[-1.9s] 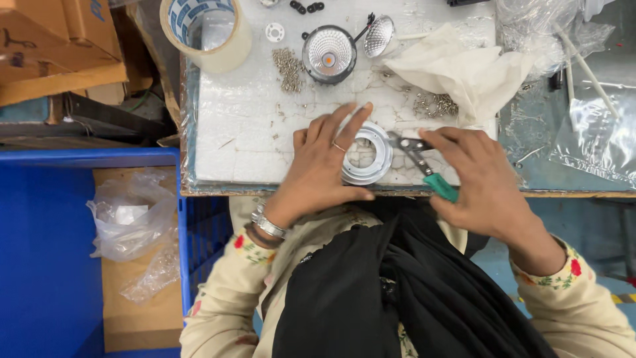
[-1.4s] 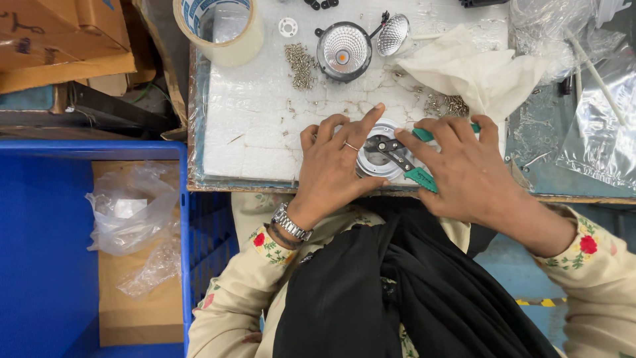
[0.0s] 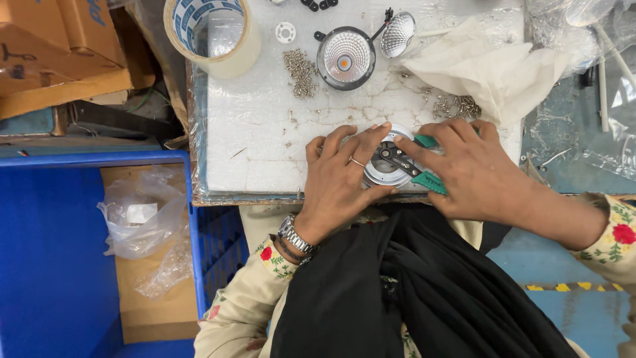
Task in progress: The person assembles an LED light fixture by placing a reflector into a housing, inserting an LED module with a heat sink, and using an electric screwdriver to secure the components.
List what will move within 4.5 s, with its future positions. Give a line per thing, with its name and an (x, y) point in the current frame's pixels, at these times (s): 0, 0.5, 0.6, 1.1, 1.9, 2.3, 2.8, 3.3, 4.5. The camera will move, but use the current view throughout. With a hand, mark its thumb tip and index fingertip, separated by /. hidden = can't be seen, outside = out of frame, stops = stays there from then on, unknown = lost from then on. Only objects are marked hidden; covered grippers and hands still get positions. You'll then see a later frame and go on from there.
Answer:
green-handled wire cutter pliers: (416, 162) (416, 160) (416, 161) (417, 160) (416, 159) (448, 146) (491, 153) (481, 157) (423, 167)
left hand: (394, 194)/(385, 124) (393, 193)/(385, 125) (393, 193)/(385, 125) (394, 195)/(384, 127) (394, 193)/(383, 130) (392, 198)/(385, 121) (404, 180)/(404, 109) (400, 192)/(428, 112) (407, 193)/(386, 135)
right hand: (432, 194)/(397, 139) (433, 192)/(398, 138) (434, 192)/(399, 139) (435, 187)/(399, 140) (433, 181)/(396, 141) (460, 180)/(432, 121) (490, 188)/(483, 119) (479, 193)/(474, 129) (434, 193)/(411, 146)

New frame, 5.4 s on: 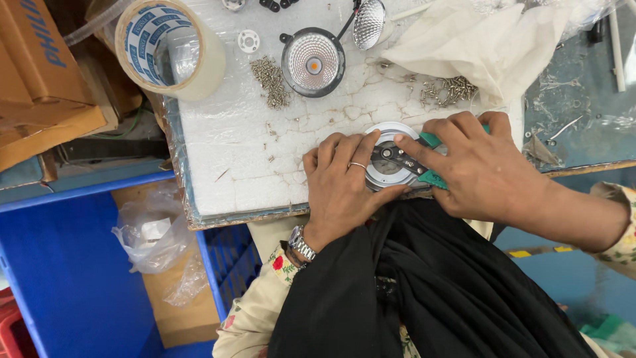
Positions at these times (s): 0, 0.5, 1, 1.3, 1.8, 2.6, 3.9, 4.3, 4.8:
left hand: (403, 189)/(375, 134) (406, 188)/(377, 134) (404, 188)/(375, 134) (406, 188)/(376, 134) (405, 190)/(376, 134) (405, 192)/(375, 134) (392, 208)/(381, 133) stops
right hand: (436, 188)/(402, 141) (438, 185)/(405, 137) (435, 185)/(403, 139) (437, 181)/(399, 137) (445, 183)/(401, 137) (439, 182)/(401, 134) (442, 190)/(399, 150) (447, 188)/(397, 152) (452, 179)/(399, 152)

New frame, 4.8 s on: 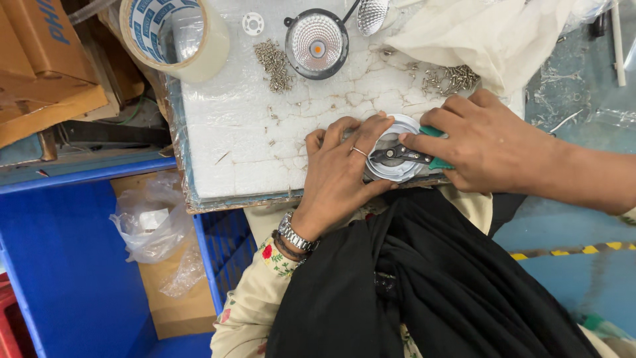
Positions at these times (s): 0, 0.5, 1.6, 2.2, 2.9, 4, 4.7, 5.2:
white ring-shaped light housing: (396, 148) (397, 150) (378, 142) (377, 156) (384, 154) (383, 141) (381, 139) (369, 165)
green-handled wire cutter pliers: (424, 150) (441, 153) (550, 40) (544, 50) stops
LED module with black heat sink and reflector: (316, 44) (316, 44) (316, 44) (316, 44) (316, 44) (293, 48) (288, 124) (386, 150)
left hand: (394, 191)/(388, 115) (394, 189)/(389, 116) (360, 134)/(350, 134) (350, 186)/(359, 146) (365, 191)/(368, 130) (300, 69)/(256, 7) (251, 165)/(308, 96) (395, 183)/(379, 120)
right hand: (450, 166)/(399, 137) (457, 177)/(419, 129) (515, 64)/(569, 12) (423, 114)/(429, 57) (385, 180)/(408, 108) (392, 169)/(392, 165) (393, 167)/(389, 163) (422, 172)/(437, 122)

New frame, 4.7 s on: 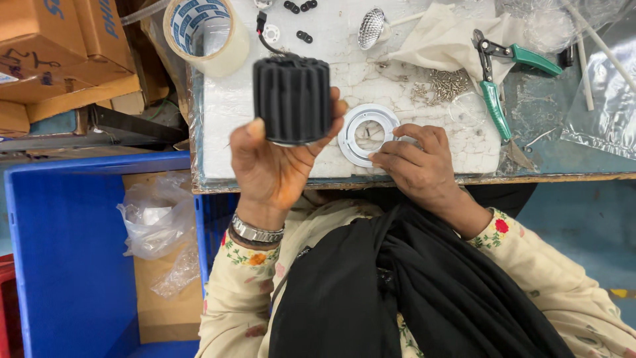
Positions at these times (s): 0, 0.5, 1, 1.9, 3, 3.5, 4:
white ring-shaped light housing: (369, 135) (357, 149) (369, 140) stops
LED module with black heat sink and reflector: (292, 100) (371, 137) (392, 133) (373, 136) stops
left hand: (260, 124)/(310, 82) (377, 167)/(366, 109) (371, 159)/(377, 105) (365, 172)/(356, 105) (360, 166)/(355, 109) stops
right hand: (379, 163)/(375, 158) (402, 161)/(414, 117) (387, 165)/(416, 109) (387, 161)/(377, 118) (393, 156)/(381, 107) stops

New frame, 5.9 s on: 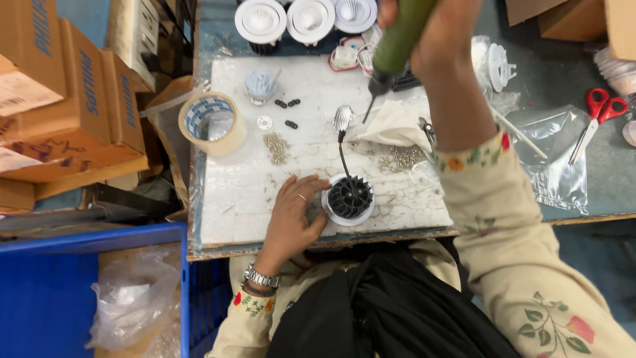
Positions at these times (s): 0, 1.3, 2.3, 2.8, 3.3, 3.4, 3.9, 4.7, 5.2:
green electric screwdriver: hidden (417, 67) (478, 152) (476, 153) (472, 154) (470, 156) (470, 156) (431, 164) (425, 170)
left hand: (324, 213)/(326, 184) (307, 201)/(308, 191) (370, 214)/(365, 205) (369, 215)/(366, 203) (368, 216)/(365, 205) (368, 216)/(365, 205) (375, 232)/(365, 187) (354, 230)/(367, 194) (353, 229)/(366, 193)

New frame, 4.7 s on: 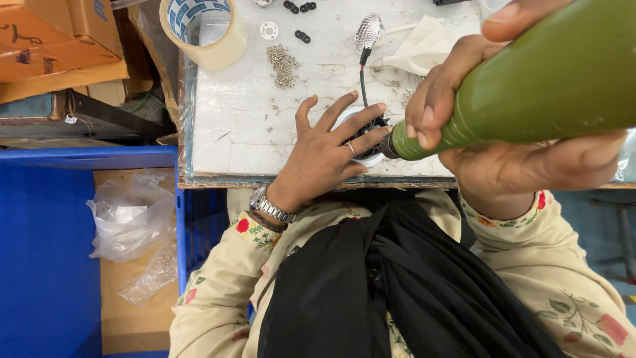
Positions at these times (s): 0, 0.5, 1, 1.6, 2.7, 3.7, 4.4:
white ring-shaped light housing: (360, 136) (361, 137) (362, 137) (359, 138) (353, 126) (343, 121) (343, 121)
LED module with black heat sink and reflector: (367, 133) (368, 134) (368, 134) hidden (359, 129) (350, 118) (350, 118)
green electric screwdriver: (517, 92) (516, 98) (520, 114) (560, 84) (528, 90) (502, 103) (516, 111)
left hand: (366, 174)/(390, 133) (364, 173)/(388, 133) (363, 171)/(388, 132) (374, 120)/(359, 119) (351, 160)/(379, 123) (272, 147)/(268, 135) (368, 170)/(365, 165)
right hand: (614, 169)/(497, 31) (579, 165)/(464, 46) (548, 180)/(462, 63) outside/(596, 23) (627, 61)/(559, 69) (548, 94)/(534, 86) outside/(572, 34)

